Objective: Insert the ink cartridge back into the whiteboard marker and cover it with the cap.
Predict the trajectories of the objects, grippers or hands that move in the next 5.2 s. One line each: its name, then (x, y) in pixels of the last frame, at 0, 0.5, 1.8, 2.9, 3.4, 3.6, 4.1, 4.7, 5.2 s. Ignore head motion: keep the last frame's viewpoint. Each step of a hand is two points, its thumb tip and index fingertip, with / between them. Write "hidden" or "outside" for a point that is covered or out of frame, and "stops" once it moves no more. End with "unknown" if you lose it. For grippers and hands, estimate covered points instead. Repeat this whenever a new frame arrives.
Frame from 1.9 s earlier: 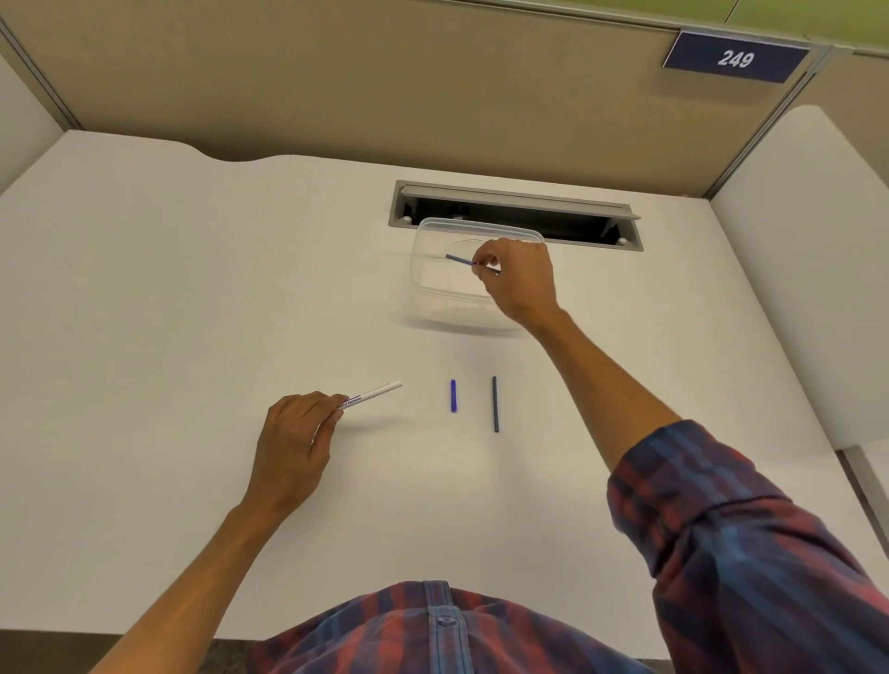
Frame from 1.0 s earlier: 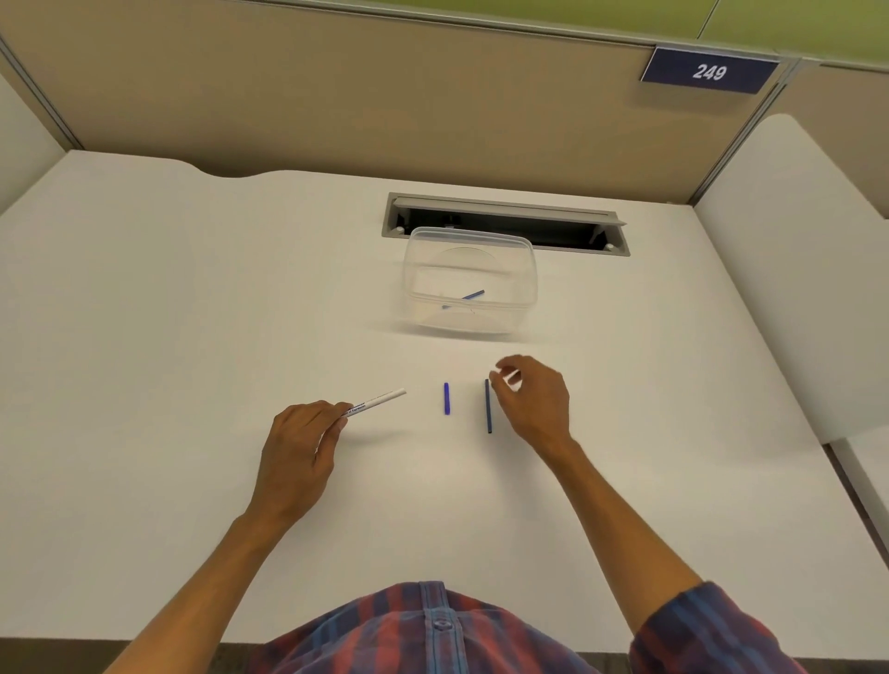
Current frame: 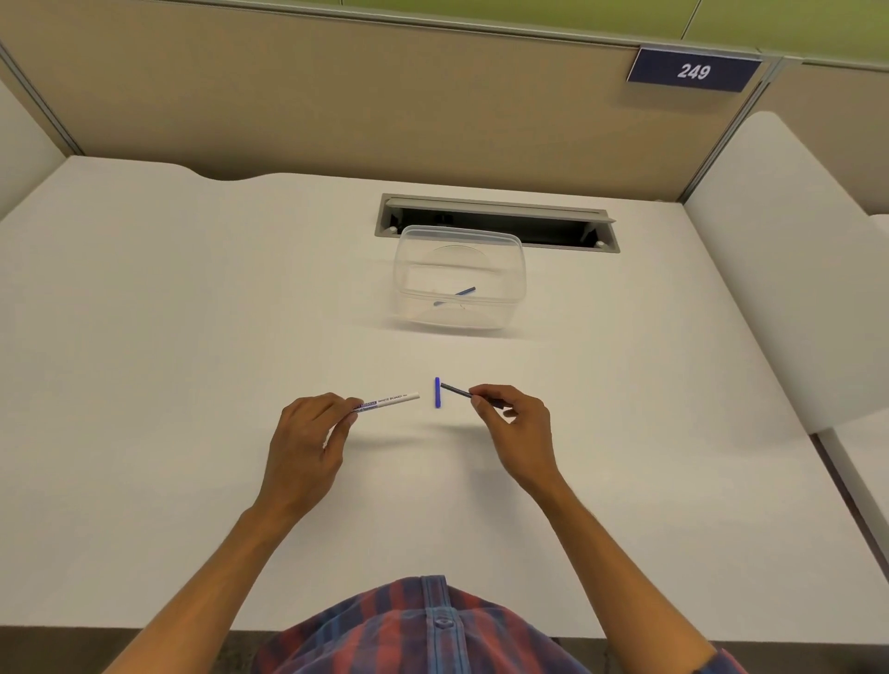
white whiteboard marker: (368, 406) (378, 406) (392, 425) (381, 400) (386, 399) (388, 400) (394, 405) (397, 404) (402, 404)
blue marker end cap: (438, 392) (438, 392) (438, 392) (452, 381) (454, 383) (454, 383) (456, 390) stops
left hand: (348, 415)/(356, 403) (356, 417)/(365, 404) (383, 440)/(386, 426) (366, 411)/(374, 397) (369, 410)/(382, 397) (368, 411)/(383, 397) (372, 412)/(386, 401) (380, 406)/(389, 408) (386, 409)/(397, 405)
right hand: (479, 400)/(472, 394) (471, 405)/(461, 401) (459, 389)/(448, 389) (463, 389)/(456, 387) (469, 384)/(460, 382) (469, 383)/(461, 381) (468, 392)/(457, 386) (457, 393)/(452, 399) (463, 380)/(460, 406)

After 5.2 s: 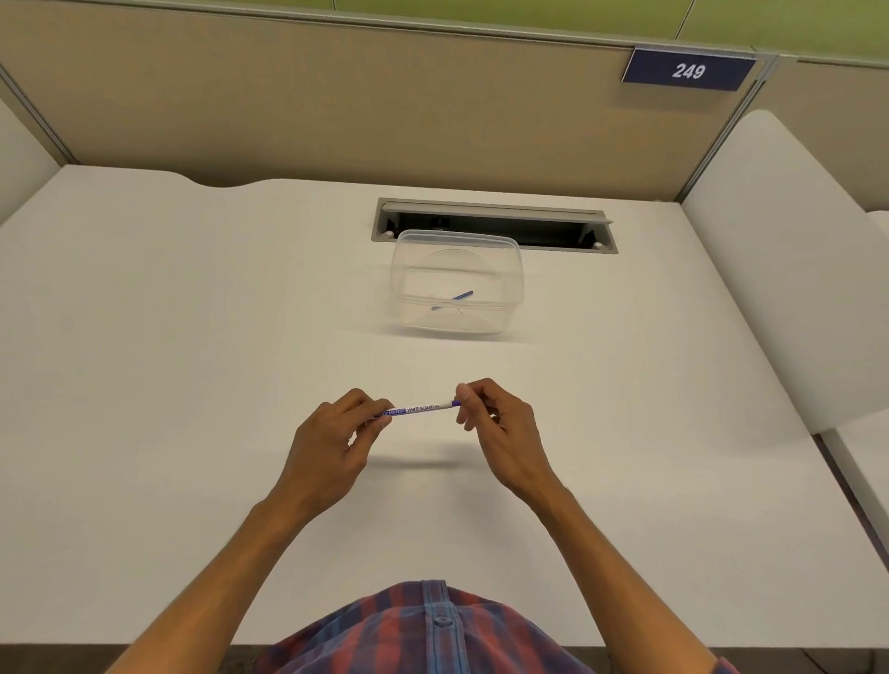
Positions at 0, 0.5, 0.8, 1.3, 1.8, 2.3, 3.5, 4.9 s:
right hand: (461, 387)/(458, 412) (462, 400)/(457, 406) (466, 387)/(466, 423) (458, 396)/(457, 405) (465, 384)/(470, 438) (460, 396)/(458, 407) (463, 382)/(468, 430) (460, 388)/(458, 414)

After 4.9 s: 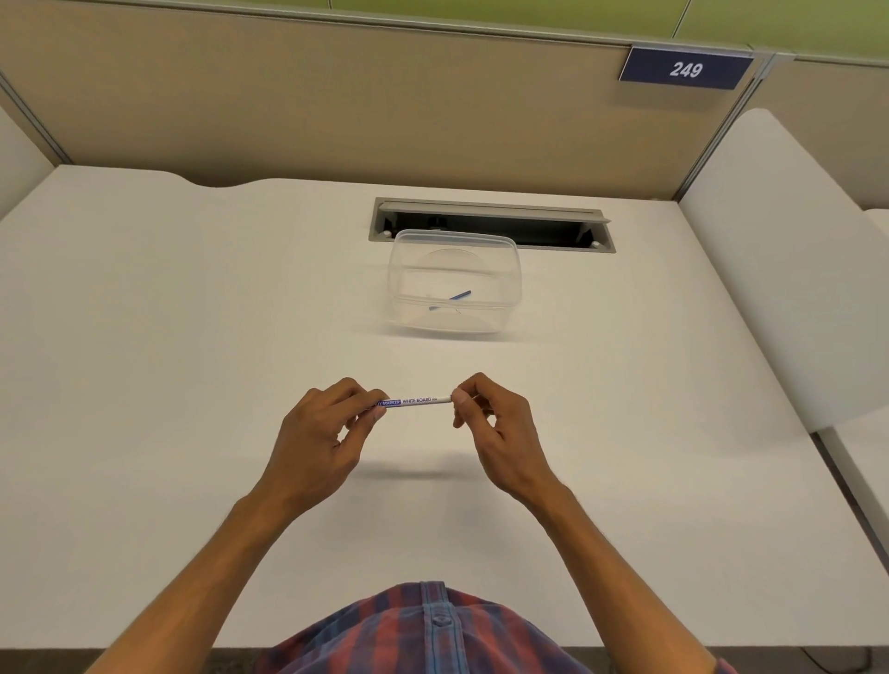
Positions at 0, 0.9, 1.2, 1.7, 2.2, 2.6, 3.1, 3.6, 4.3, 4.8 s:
right hand: (458, 389)/(456, 415) (458, 389)/(453, 394) (463, 378)/(464, 424) (457, 390)/(451, 390) (463, 376)/(468, 425) (456, 390)/(455, 398) (459, 377)/(464, 430) (452, 391)/(449, 396) (453, 383)/(449, 408) (456, 389)/(451, 404)

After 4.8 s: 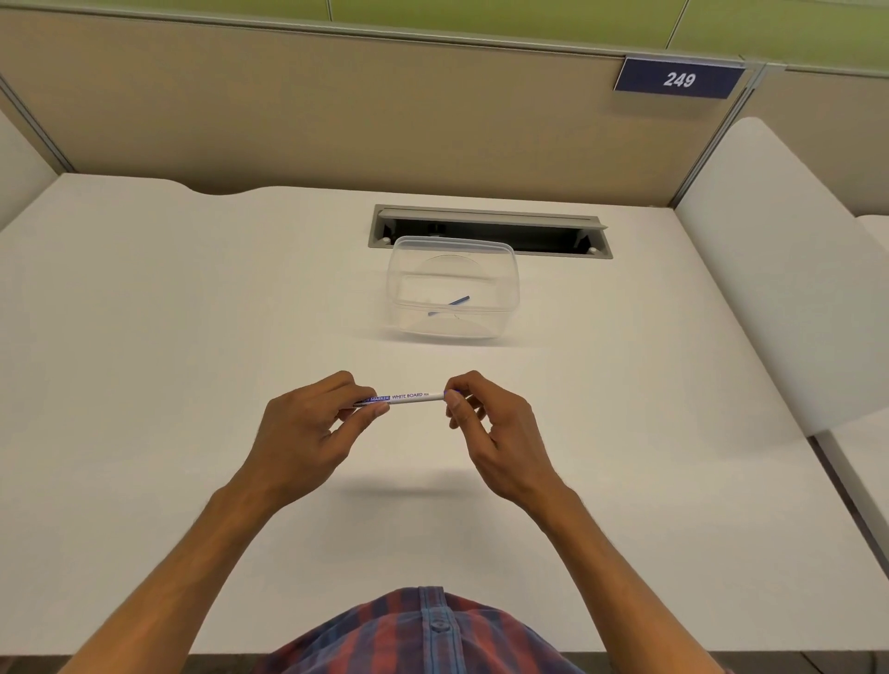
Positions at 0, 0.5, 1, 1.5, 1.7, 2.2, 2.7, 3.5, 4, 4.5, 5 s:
left hand: (379, 403)/(377, 407) (380, 398)/(377, 400) (381, 400)/(375, 412) (385, 401)/(374, 405) (384, 403)/(364, 414) (386, 408)/(350, 429) (387, 407)/(347, 421) (385, 399)/(342, 416) (388, 398)/(354, 422) (396, 397)/(348, 410) (396, 396)/(350, 415)
right hand: (454, 392)/(449, 407) (453, 381)/(455, 419) (451, 389)/(448, 403) (448, 379)/(458, 428) (450, 386)/(449, 405) (448, 387)/(451, 419) (443, 385)/(446, 410) (442, 376)/(452, 422) (448, 385)/(446, 401) (453, 381)/(468, 419) (453, 378)/(459, 409)

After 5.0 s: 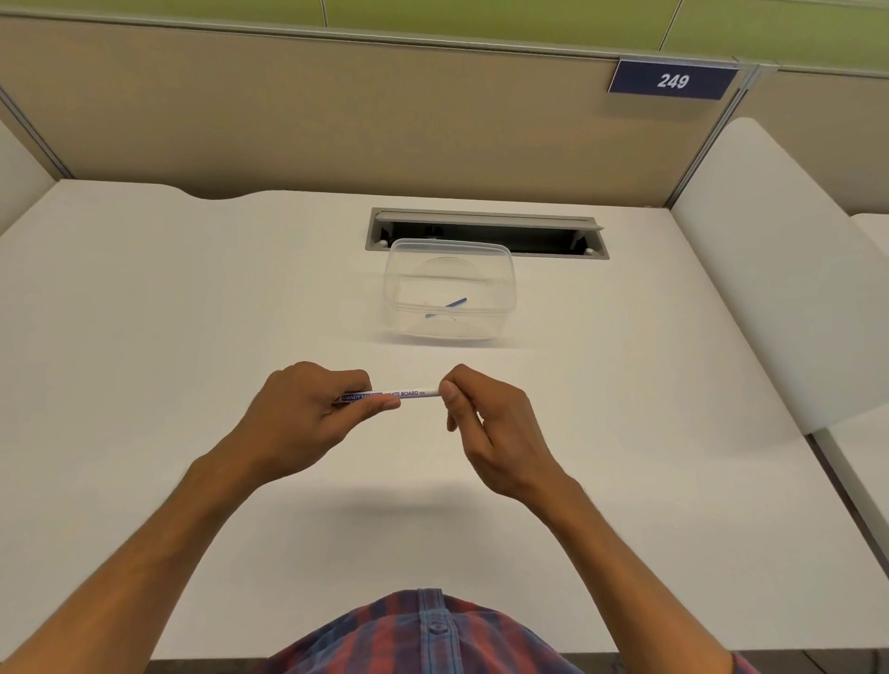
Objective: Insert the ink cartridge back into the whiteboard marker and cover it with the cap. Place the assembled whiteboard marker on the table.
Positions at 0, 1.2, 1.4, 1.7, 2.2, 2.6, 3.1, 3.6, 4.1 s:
white whiteboard marker: (382, 395) (380, 390) (377, 392) (399, 389) (445, 388) (467, 410) (465, 418) hidden hidden
blue marker end cap: hidden hidden hidden (459, 356) (470, 369) (479, 379) hidden hidden hidden
left hand: (392, 399)/(347, 418) (389, 397)/(338, 416) (388, 395)/(339, 420) (390, 403)/(402, 421) (446, 418)/(439, 417) (404, 446)/(377, 405) (380, 454)/(357, 408) stops
right hand: (449, 380)/(456, 411) (442, 377)/(450, 417) (432, 377)/(435, 398) (445, 359)/(441, 366) (472, 328)/(459, 369) (474, 371)/(484, 394) (471, 381)/(478, 396) stops

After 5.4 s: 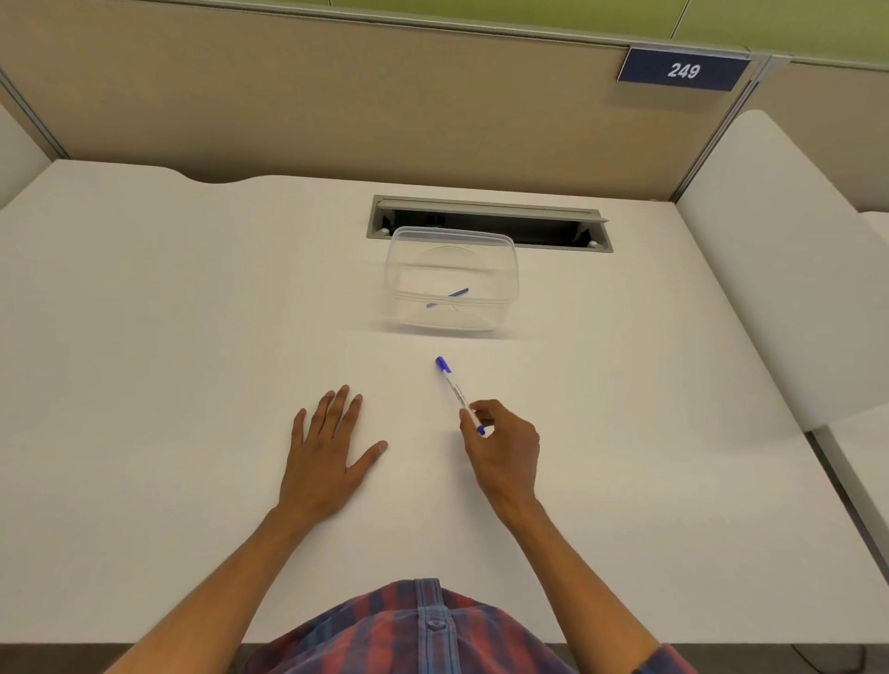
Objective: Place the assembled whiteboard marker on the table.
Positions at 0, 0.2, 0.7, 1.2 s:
white whiteboard marker: (461, 397) (453, 409) (445, 412) (443, 412)
blue marker end cap: (481, 431) (471, 440) (448, 464) (443, 463)
right hand: (468, 414)/(471, 414) (458, 426)/(466, 433) (439, 416)/(458, 430) (443, 411)/(455, 431)

